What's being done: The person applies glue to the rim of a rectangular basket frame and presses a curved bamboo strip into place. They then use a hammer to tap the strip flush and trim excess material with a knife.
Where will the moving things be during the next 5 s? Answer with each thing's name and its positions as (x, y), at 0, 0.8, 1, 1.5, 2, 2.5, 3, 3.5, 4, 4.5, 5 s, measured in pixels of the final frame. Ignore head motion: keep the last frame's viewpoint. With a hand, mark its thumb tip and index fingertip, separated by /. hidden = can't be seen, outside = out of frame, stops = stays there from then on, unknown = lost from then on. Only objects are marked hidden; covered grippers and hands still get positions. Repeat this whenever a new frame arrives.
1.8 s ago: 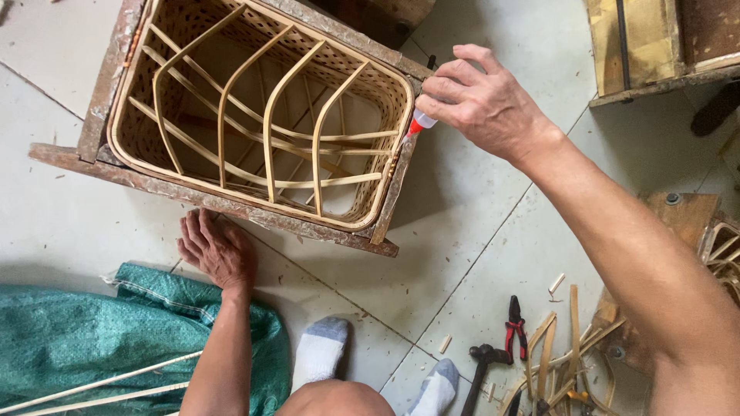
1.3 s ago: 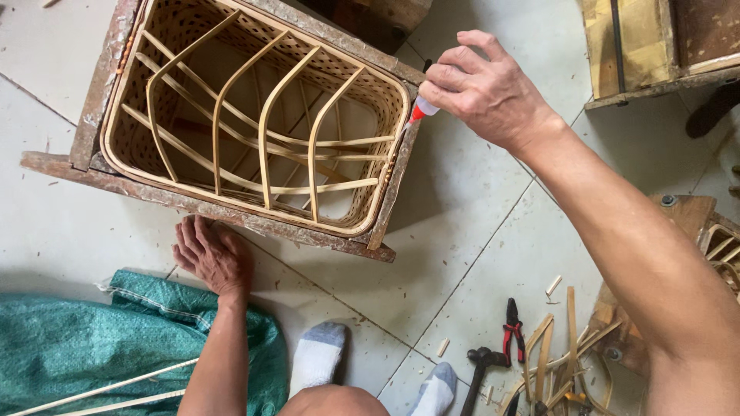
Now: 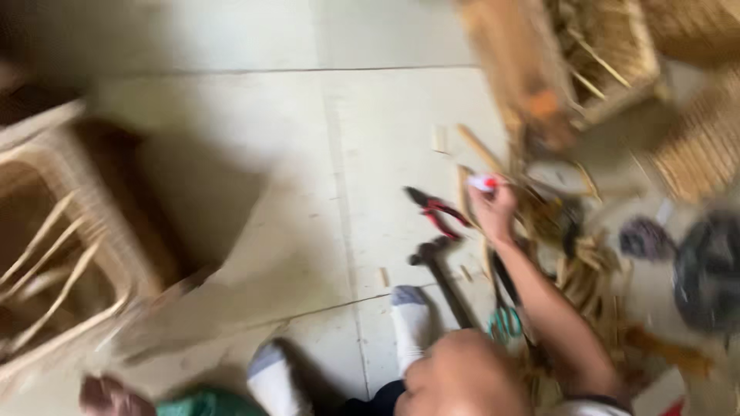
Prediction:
small glue bottle with red cap: (483, 184) (570, 165) (572, 162) (576, 170) stops
woven basket in wooden mold: (584, 52) (584, 52) (584, 52) (619, 50) (597, 53) (448, 83) (389, 155) (379, 185) (378, 197) (378, 192) (375, 185)
ball-peen hammer: (444, 283) (444, 283) (444, 283) (444, 283) (444, 283) (444, 283) (444, 283) (444, 283) (517, 294) (505, 266) (490, 143)
left hand: (115, 340)/(53, 359) (267, 302)/(244, 303) unknown
right hand: (470, 185)/(480, 177) (565, 161)/(580, 156) (566, 162)/(584, 158) (554, 42)/(575, 15) (496, 5)/outside (402, 172)/(417, 161) (433, 238)/(458, 200) (461, 262)/(463, 250) (503, 300)/(500, 296) (493, 265)/(488, 267) (479, 138)/(474, 147)

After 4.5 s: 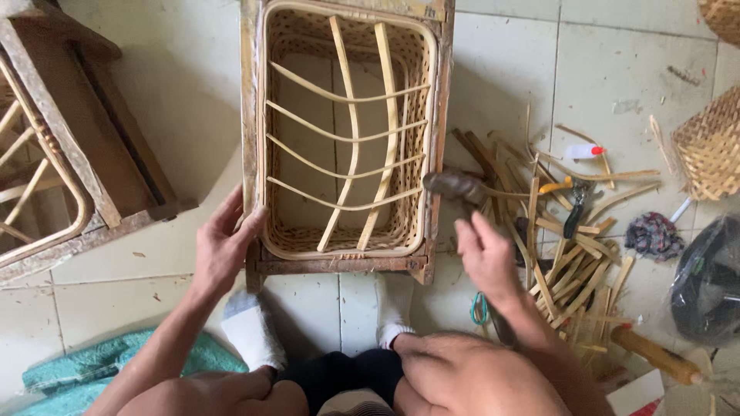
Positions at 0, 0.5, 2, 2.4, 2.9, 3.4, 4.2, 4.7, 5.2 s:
woven basket in wooden mold: (347, 133) (347, 128) (359, 115) (361, 116) (366, 116) (364, 127) (353, 143) stops
ball-peen hammer: (478, 231) (479, 91) (320, 110) (322, 170) (313, 225) (366, 275) (456, 285) (476, 276) (489, 221)
left hand: (262, 217)/(241, 181) (264, 198)/(248, 166) (279, 235)/(252, 195) (297, 258)/(247, 200) (287, 262)/(247, 206) (281, 270)/(245, 214) (282, 277)/(250, 227) (310, 275)/(309, 247) (310, 273)/(309, 245)
right hand: (463, 228)/(459, 230) (467, 80)/(462, 93) (289, 120)/(280, 110) (303, 180)/(284, 156) (305, 238)/(284, 205) (366, 288)/(350, 258) (453, 298)/(450, 272) (469, 288)/(471, 268) (478, 223)/(475, 212)

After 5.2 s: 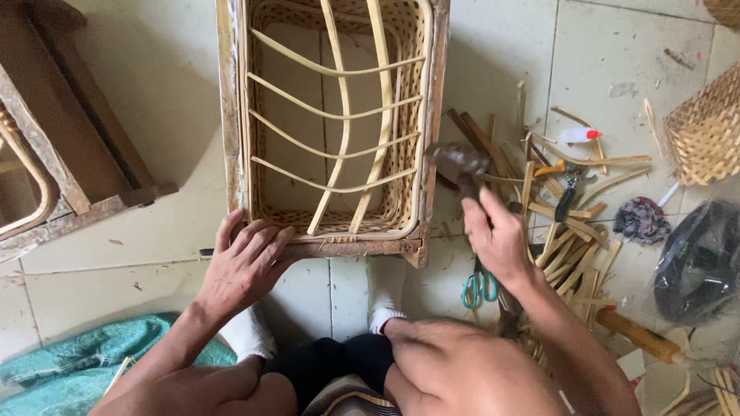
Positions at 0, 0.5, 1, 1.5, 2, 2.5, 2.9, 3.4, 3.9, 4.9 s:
woven basket in wooden mold: (335, 116) (334, 101) (334, 96) (328, 97) (326, 95) (327, 94) (315, 88) (320, 97) (318, 94) (326, 100)
ball-peen hammer: (476, 202) (469, 104) (460, 32) outside (275, 17) (284, 196) outside outside outside (296, 214)
left hand: (292, 257)/(290, 228) (291, 253)/(289, 225) (293, 250)/(280, 213) (249, 173)/(228, 138) (247, 174)/(229, 138) (237, 240)/(224, 204) (283, 238)/(281, 206) (281, 240)/(281, 211) (269, 245)/(293, 216) (182, 237)/(173, 213)
right hand: (465, 204)/(463, 193) (463, 101)/(460, 112) (454, 18)/(447, 40) outside (259, 10)/(265, 26) (269, 199)/(248, 162) outside outside outside (287, 220)/(273, 191)

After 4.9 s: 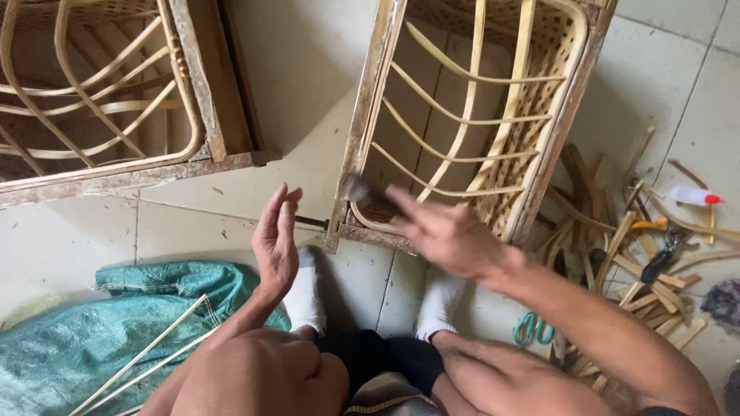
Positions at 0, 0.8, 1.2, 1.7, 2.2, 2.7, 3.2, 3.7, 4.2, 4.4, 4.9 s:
small glue bottle with red cap: (693, 196) (693, 196) (693, 196) (693, 196) (693, 196) (705, 194) (669, 97) outside outside outside outside
woven basket in wooden mold: (474, 116) (465, 135) (467, 133) (477, 117) (479, 110) (483, 106) (493, 101) (462, 95) (463, 88) stops
ball-peen hammer: (399, 216) (503, 308) (534, 287) (497, 301) (488, 299) stops
left hand: (288, 210)/(285, 185) (361, 256)/(402, 238) (368, 253)/(408, 236) (392, 253)/(411, 219) (389, 252)/(410, 224) (402, 237)/(423, 206) (386, 135)/(388, 96) (396, 32)/outside (396, 28)/outside stops
right hand: (400, 222)/(391, 191) (509, 316)/(515, 289) (539, 305)/(537, 297) (499, 301)/(509, 297) (613, 280)/(625, 278) (704, 173)/(717, 181) (642, 114)/(666, 87) outside outside outside outside

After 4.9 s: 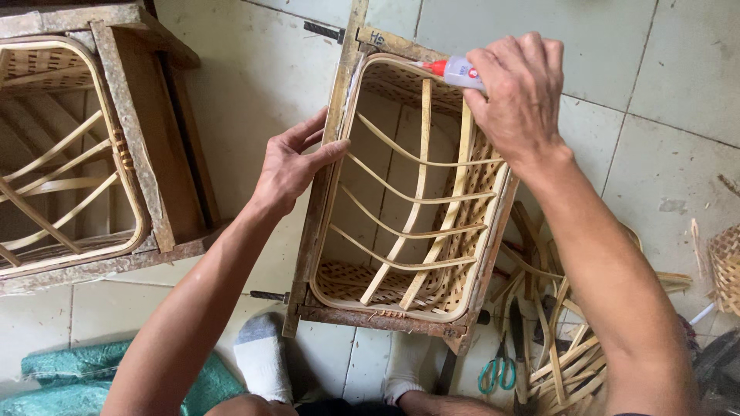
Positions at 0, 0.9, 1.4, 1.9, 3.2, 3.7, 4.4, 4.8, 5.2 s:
small glue bottle with red cap: (461, 73) (478, 70) (486, 87) (521, 102) (566, 126) (514, 216) (507, 243) (500, 256) (493, 294)
woven basket in wooden mold: (413, 187) (412, 187) (410, 189) (413, 193) (408, 201) (408, 206) (401, 204) stops
left hand: (344, 148)/(328, 107) (341, 148)/(327, 107) (342, 148)/(330, 107) (341, 150)/(331, 109) (339, 155)/(330, 116) (323, 218)/(311, 176) (304, 276)/(295, 236) stops
right hand: (470, 86)/(475, 64) (481, 78)/(488, 62) (492, 98)/(500, 85) (521, 111)/(531, 98) (565, 134)/(577, 125) (520, 218)/(507, 219) (514, 246)/(499, 241) (507, 256)/(493, 263) (501, 297)/(483, 292)

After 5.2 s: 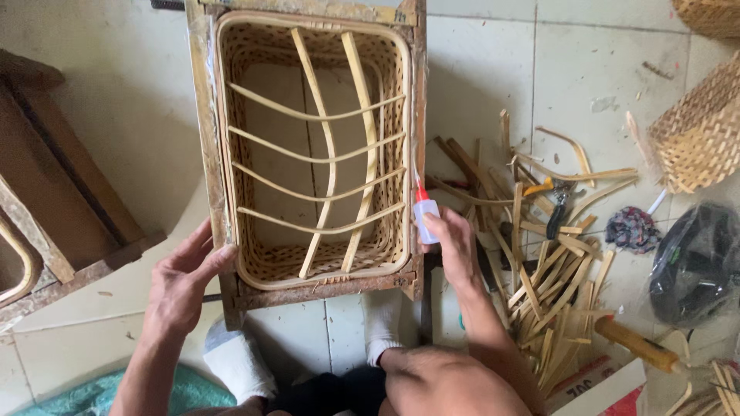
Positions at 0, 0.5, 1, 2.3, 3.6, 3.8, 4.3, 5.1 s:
small glue bottle with red cap: (427, 217) (422, 231) (422, 284) (427, 307) (393, 307) (379, 310) (364, 309) (331, 311)
woven basket in wooden mold: (317, 153) (316, 156) (318, 169) (326, 186) (330, 185) (333, 179) (330, 176) (331, 170)
left hand: (229, 253)/(214, 217) (229, 256)/(217, 218) (230, 265)/(218, 225) (253, 319)/(230, 272) (252, 315)/(229, 269) (255, 316)/(227, 268) (257, 317)/(225, 266) (250, 314)/(223, 265)
right hand: (429, 216)/(418, 218) (426, 231)/(416, 234) (423, 285)/(417, 286) (423, 319)/(429, 292) (396, 317)/(390, 295) (383, 318)/(378, 298) (367, 318)/(361, 297) (331, 321)/(324, 298)

